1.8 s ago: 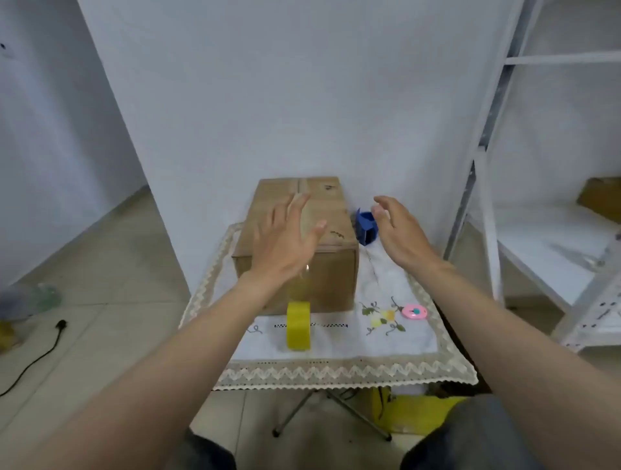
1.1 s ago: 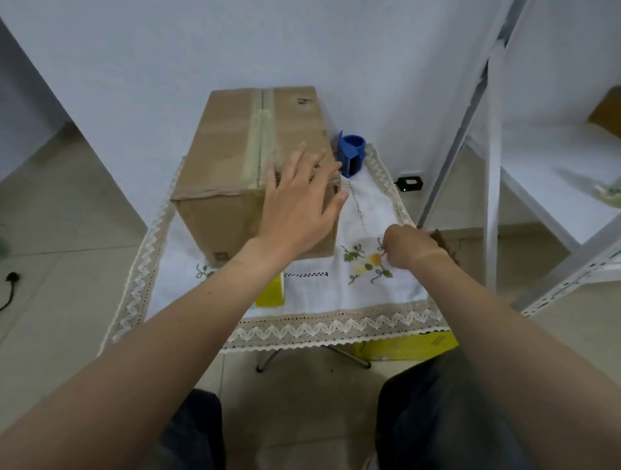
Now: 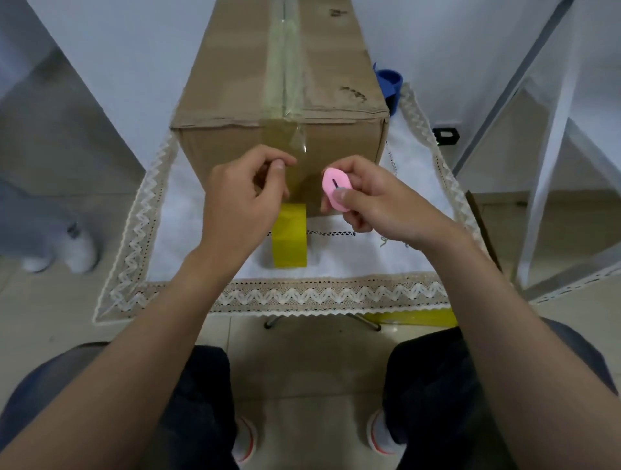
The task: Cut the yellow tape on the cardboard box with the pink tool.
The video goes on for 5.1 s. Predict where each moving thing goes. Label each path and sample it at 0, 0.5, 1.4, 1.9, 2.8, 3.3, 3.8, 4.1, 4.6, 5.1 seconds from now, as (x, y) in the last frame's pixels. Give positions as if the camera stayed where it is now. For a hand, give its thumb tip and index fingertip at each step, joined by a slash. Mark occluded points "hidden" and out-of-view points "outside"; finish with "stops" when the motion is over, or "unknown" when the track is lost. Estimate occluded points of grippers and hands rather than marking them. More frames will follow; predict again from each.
yellow tape roll: (289, 235) (289, 235) (287, 247) (289, 248) (288, 247) (290, 246) (290, 246) (289, 248) (297, 252) (302, 262)
small pink cutter: (337, 189) (333, 192) (291, 207) (283, 207) (281, 206) (301, 207) (317, 211) (322, 212) (400, 198) (409, 213)
left hand: (274, 162)/(292, 164) (279, 185)/(266, 192) (297, 224)/(287, 209) (302, 226)/(287, 213) (305, 228)/(288, 210) (304, 225)/(287, 208) (305, 222)/(286, 206) (308, 222)/(282, 202) (312, 230)/(287, 212) (323, 239)/(293, 215)
right hand: (339, 192)/(328, 181) (324, 191)/(334, 190) (287, 208)/(294, 205) (278, 208)/(286, 201) (278, 208)/(283, 205) (293, 207)/(302, 208) (316, 211)/(324, 212) (321, 211)/(329, 214) (404, 191)/(409, 199) (336, 206)/(343, 243)

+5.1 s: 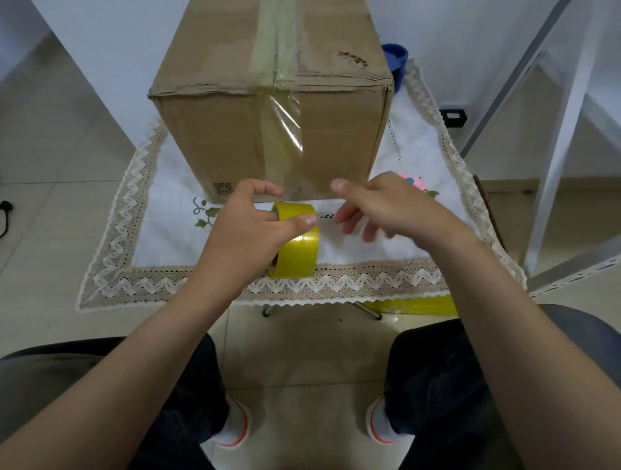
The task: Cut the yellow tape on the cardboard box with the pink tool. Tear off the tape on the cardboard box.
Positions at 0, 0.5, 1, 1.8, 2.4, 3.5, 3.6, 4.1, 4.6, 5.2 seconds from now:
yellow tape roll: (295, 240) (342, 236) (410, 165) (411, 148) (415, 144) stops
left hand: (318, 215)/(286, 190) (300, 189)/(291, 191) (279, 182)/(283, 198) (273, 184)/(275, 197) (275, 176)/(277, 188) (278, 171)/(281, 179) stops
right hand: (333, 181)/(340, 223) (328, 209)/(348, 227) (413, 162)/(413, 163) (424, 143)/(419, 112) (271, 83)/(262, 63) (255, 87)/(269, 57) (256, 76)/(274, 55) (260, 103)/(283, 61) (266, 117)/(286, 64) (282, 122)/(287, 62)

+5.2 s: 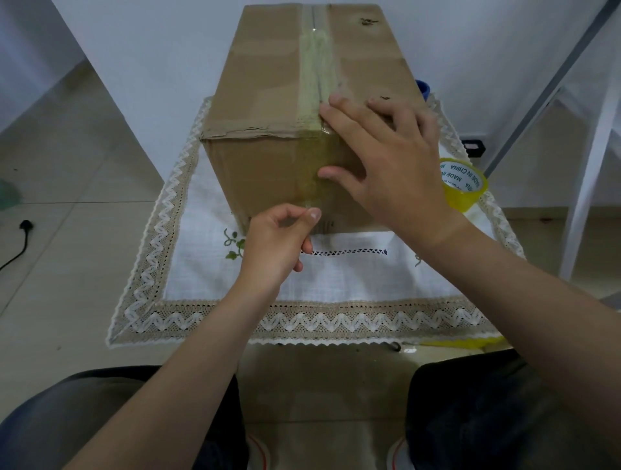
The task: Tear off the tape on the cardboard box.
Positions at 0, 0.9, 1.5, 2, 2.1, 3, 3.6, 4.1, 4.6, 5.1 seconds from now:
right hand: (323, 162)/(331, 106) (329, 166)/(340, 109) (321, 188)/(346, 116) (321, 180)/(345, 116) (321, 198)/(346, 118) (305, 195)/(347, 118) (305, 195)/(347, 115) (308, 188)/(352, 115) (319, 174)/(347, 115) (319, 183)/(347, 116)

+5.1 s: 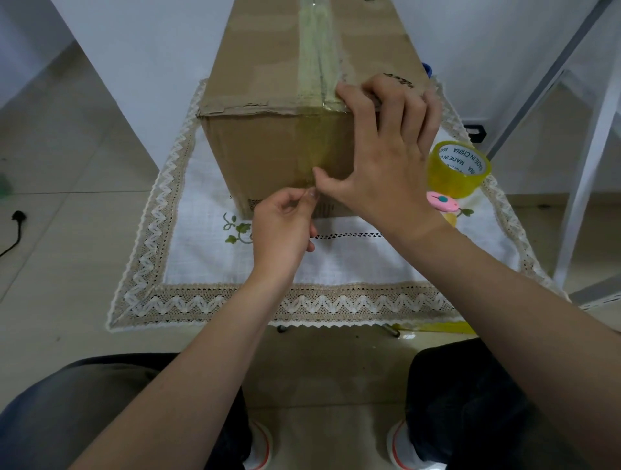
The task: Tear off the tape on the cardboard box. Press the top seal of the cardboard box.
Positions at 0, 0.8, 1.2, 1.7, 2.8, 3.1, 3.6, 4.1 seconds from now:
left hand: (310, 189)/(321, 195) (299, 195)/(313, 197) (302, 188)/(288, 178) (326, 113)/(300, 94) (302, 112)/(307, 102) (319, 102)/(310, 95) (319, 102)/(311, 91) (332, 155)/(294, 100)
right hand: (321, 165)/(351, 94) (318, 174)/(353, 93) (308, 183)/(356, 88) (339, 131)/(350, 91) (299, 107)/(347, 100) (323, 102)/(341, 104) (323, 98)/(341, 99) (330, 141)/(352, 97)

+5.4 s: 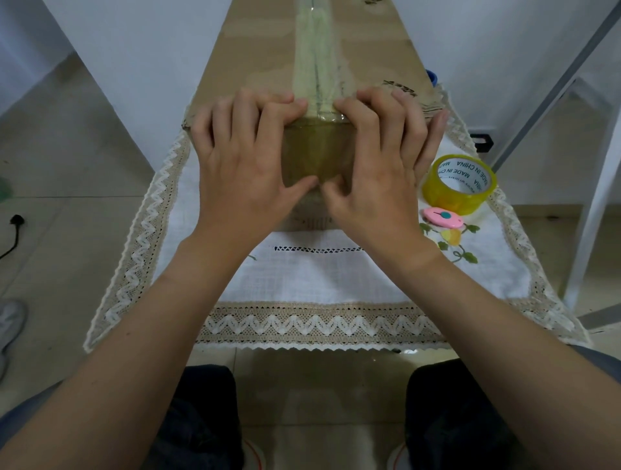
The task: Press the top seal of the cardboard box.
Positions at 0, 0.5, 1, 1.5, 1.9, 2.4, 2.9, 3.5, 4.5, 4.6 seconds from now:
left hand: (321, 177)/(288, 108) (318, 162)/(287, 109) (317, 175)/(286, 105) (342, 175)/(286, 108) (309, 150)/(287, 101) (307, 187)/(285, 105) (301, 197)/(280, 101) (304, 101)/(289, 105) (308, 176)/(280, 108) (303, 177)/(283, 107)
right hand: (338, 179)/(344, 106) (333, 175)/(344, 108) (341, 183)/(348, 104) (348, 186)/(350, 106) (353, 184)/(351, 105) (355, 184)/(353, 106) (307, 169)/(353, 109) (331, 101)/(360, 107) (320, 173)/(358, 111) (322, 171)/(358, 111)

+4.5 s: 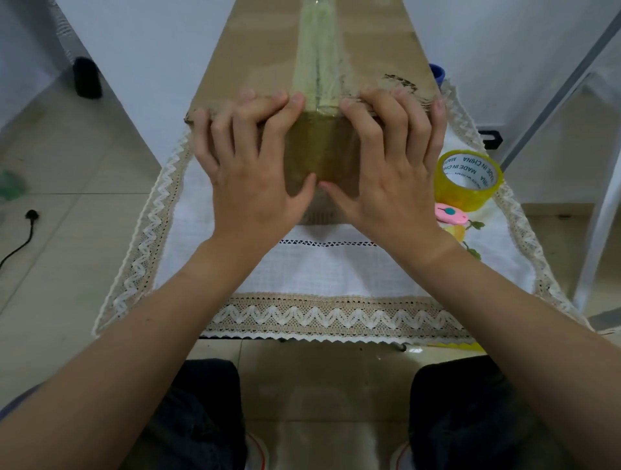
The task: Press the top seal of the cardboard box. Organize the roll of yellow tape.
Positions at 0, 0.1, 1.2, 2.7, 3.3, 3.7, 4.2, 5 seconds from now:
yellow tape roll: (468, 180) (468, 180) (468, 180) (468, 180) (468, 180) (468, 180) (462, 173) (402, 226)
left hand: (311, 171)/(283, 103) (306, 171)/(286, 101) (301, 179)/(290, 98) (322, 197)/(285, 102) (322, 180)/(285, 99) (335, 170)/(316, 122) (367, 191)/(384, 168) (367, 191)/(380, 205)
right hand: (323, 168)/(361, 105) (325, 165)/(361, 105) (342, 169)/(361, 105) (319, 192)/(357, 107) (320, 166)/(358, 106) (384, 176)/(378, 148) (462, 198)/(452, 173) (402, 194)/(408, 190)

